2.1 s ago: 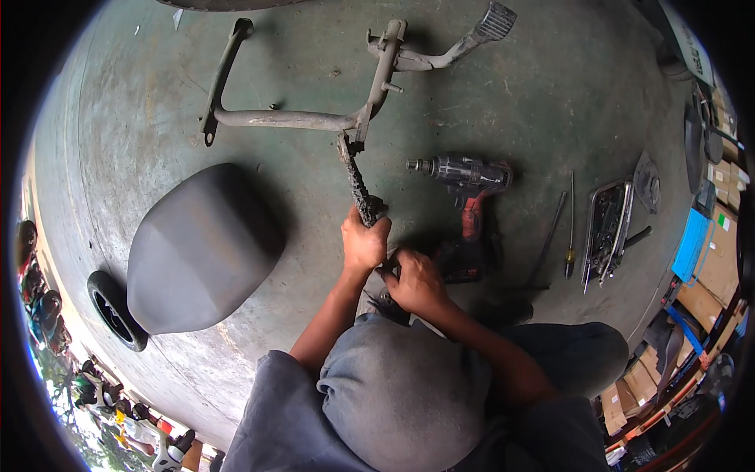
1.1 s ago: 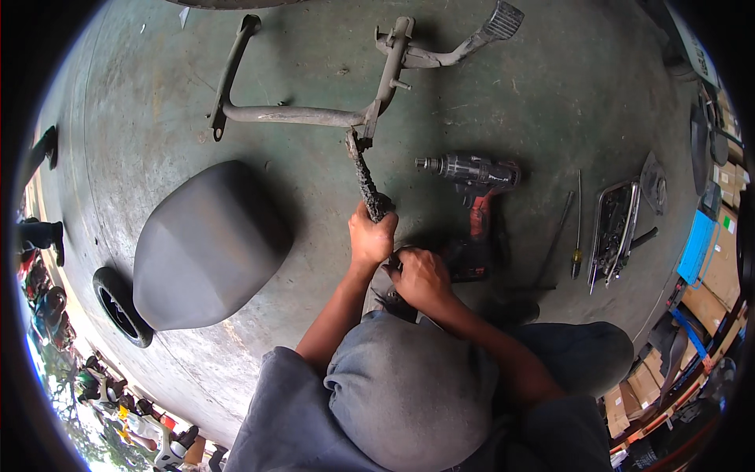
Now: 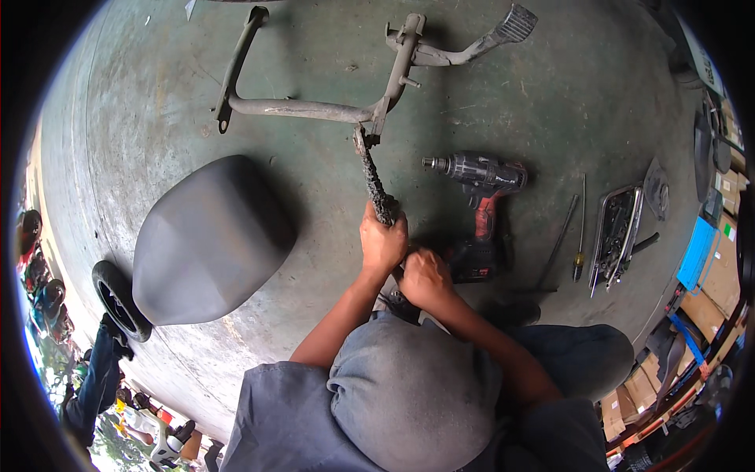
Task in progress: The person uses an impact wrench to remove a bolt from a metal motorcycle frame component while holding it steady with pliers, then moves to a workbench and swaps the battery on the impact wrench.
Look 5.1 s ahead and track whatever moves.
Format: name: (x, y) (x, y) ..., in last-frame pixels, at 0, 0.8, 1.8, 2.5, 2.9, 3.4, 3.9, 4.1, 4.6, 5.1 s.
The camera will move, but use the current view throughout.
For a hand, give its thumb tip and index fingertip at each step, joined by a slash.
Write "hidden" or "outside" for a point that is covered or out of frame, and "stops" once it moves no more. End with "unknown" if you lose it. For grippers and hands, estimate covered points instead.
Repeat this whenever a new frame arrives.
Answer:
greasy metal stand bar: (376, 188) (376, 187) (385, 181) (360, 218) (355, 209) (360, 211) (389, 205) stops
cordless impact wrench: (484, 179) (484, 179) (484, 179) (479, 173) (462, 180) (464, 172) (470, 168) stops
black and red battery pack: (475, 263) (475, 263) (475, 263) (462, 270) (439, 306) (462, 304) (472, 299) (477, 294) (468, 293) (468, 290)
left hand: (401, 212)/(391, 204) (407, 208)/(390, 201) (415, 207)/(404, 214) (393, 249)/(377, 230) (384, 264)/(374, 249) (389, 256)/(380, 243) (413, 242)/(401, 224) stops
right hand: (402, 266)/(408, 267) (378, 244)/(376, 219) (409, 261)/(425, 251) (475, 183)/(470, 201) (463, 199)/(446, 216) (467, 188)/(443, 211) (476, 187)/(454, 203) (469, 190)/(456, 203) (465, 193)/(455, 204) (464, 195)/(459, 204)

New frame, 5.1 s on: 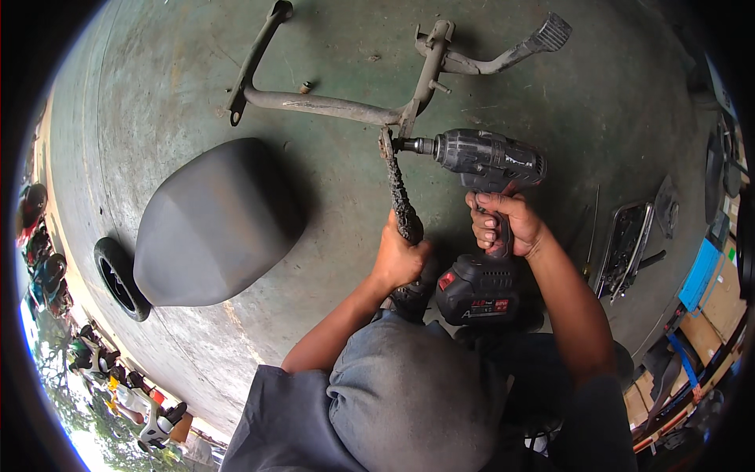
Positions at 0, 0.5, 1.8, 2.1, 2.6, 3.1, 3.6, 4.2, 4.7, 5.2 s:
cordless impact wrench: (490, 163) (490, 162) (632, 324) outside hidden (681, 403) hidden hidden hidden hidden
left hand: (424, 242)/(412, 223) (420, 239)/(413, 223) (605, 292)/(615, 234) unknown
right hand: (480, 195)/(474, 205) (480, 199)/(465, 202) (621, 320)/(618, 282) (653, 454)/(657, 435) outside (672, 397)/(667, 392) unknown

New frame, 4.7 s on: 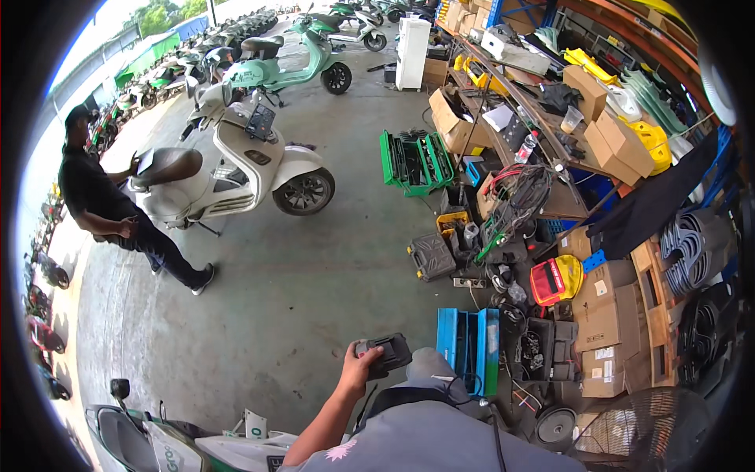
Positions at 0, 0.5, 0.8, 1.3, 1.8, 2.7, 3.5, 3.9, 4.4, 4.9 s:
cordless impact wrench: (493, 383) (476, 255) (462, 196) (431, 144) (407, 110) (412, 103) (413, 93) (419, 100) (441, 89) (444, 82)
black and red battery pack: (386, 353) (353, 196) (342, 139) (334, 85) (351, 60) (407, 54) (423, 100) stops
left hand: (378, 347)/(367, 342) (344, 197)/(338, 208) (338, 141)/(334, 152) (329, 87)/(326, 94) (348, 62)/(344, 66) (403, 58)/(403, 56) (417, 102)/(420, 102) (424, 103)/(428, 100) (429, 90)/(430, 94) (429, 86)/(432, 91)
right hand: (469, 415)/(474, 417) (456, 280)/(464, 286) (455, 205)/(461, 210) (399, 166)/(406, 176) (399, 109)/(402, 116) (403, 98)/(406, 104) (409, 88)/(409, 89) (414, 96)/(413, 96) (436, 86)/(436, 91) (438, 80)/(441, 86)

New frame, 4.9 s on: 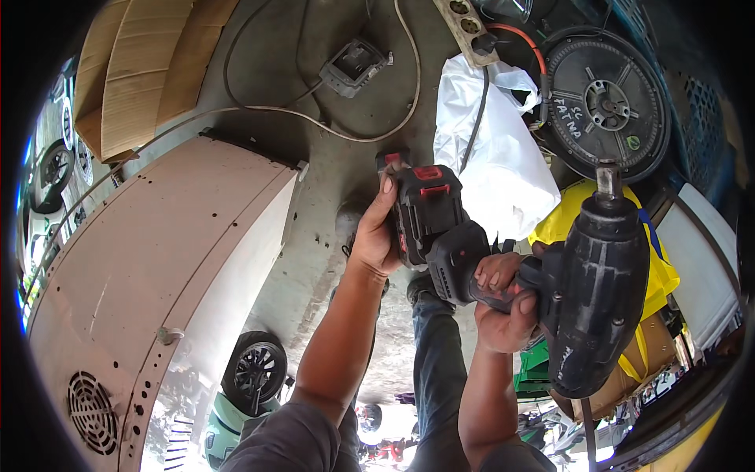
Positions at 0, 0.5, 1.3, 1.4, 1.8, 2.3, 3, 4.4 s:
cordless impact wrench: (590, 289) (594, 293) (513, 282) (493, 289) (504, 312) (547, 411) (436, 273) (432, 274)
black and red battery pack: (393, 160) (393, 160) (393, 160) (393, 160) (393, 160) (393, 160) (393, 160) (466, 186)
black and red battery pack: (427, 212) (434, 224) (434, 271) (426, 280) (422, 290) (517, 421) (509, 294) (487, 292)
black corded battery charger: (354, 67) (354, 67) (354, 67) (354, 67) (354, 67) (354, 67) (379, 73) (378, 155)
left hand: (378, 175)/(411, 158) (402, 189)/(417, 172) (402, 257)/(417, 241) (397, 264)/(413, 252) (401, 276)/(416, 258) (455, 337)/(470, 294) (317, 96)/(304, 82) (342, 167)/(386, 159)
right hand: (530, 303)/(537, 232) (546, 300)/(539, 237) (445, 289)/(463, 264) (433, 291)/(452, 276) (438, 315)/(452, 296) (482, 417)/(500, 389) (451, 289)/(459, 263) (466, 223)/(465, 179)

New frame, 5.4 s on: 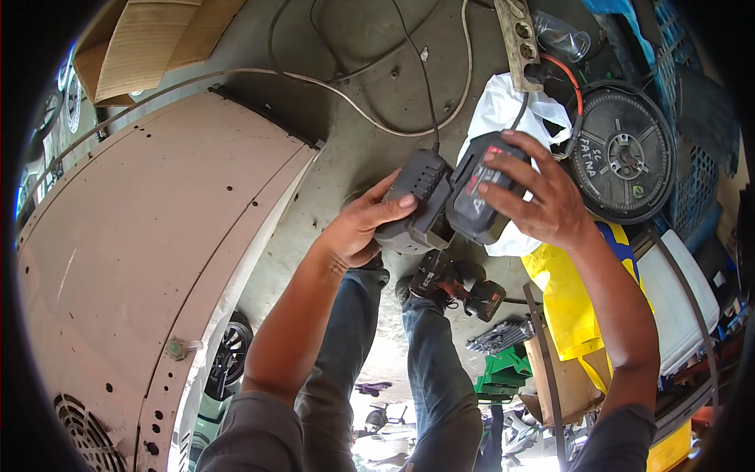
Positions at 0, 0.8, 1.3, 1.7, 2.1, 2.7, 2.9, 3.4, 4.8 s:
cordless impact wrench: (434, 276) (434, 276) (434, 276) (434, 276) (434, 276) (434, 276) (434, 276) (434, 276) (424, 263)
black and red battery pack: (486, 189) (463, 228) (459, 215) (432, 206) (422, 195) (440, 207) stops
black corded battery charger: (415, 203) (406, 209) (411, 225) (404, 220) (408, 184) stops
left hand: (416, 195)/(424, 174) (402, 194)/(423, 176) (405, 160)/(420, 169) (398, 168)/(400, 165) outside (455, 184)/(455, 159) (448, 290)/(433, 244) (474, 343)/(475, 320) (434, 357)/(436, 342)
right hand: (507, 194)/(481, 188) (481, 239)/(454, 232) (451, 250)/(478, 176) (434, 233)/(457, 173) (422, 225)/(427, 186) (531, 108)/(511, 97) (552, 76)/(542, 81) (552, 61)/(553, 59) (432, 293)/(452, 265)

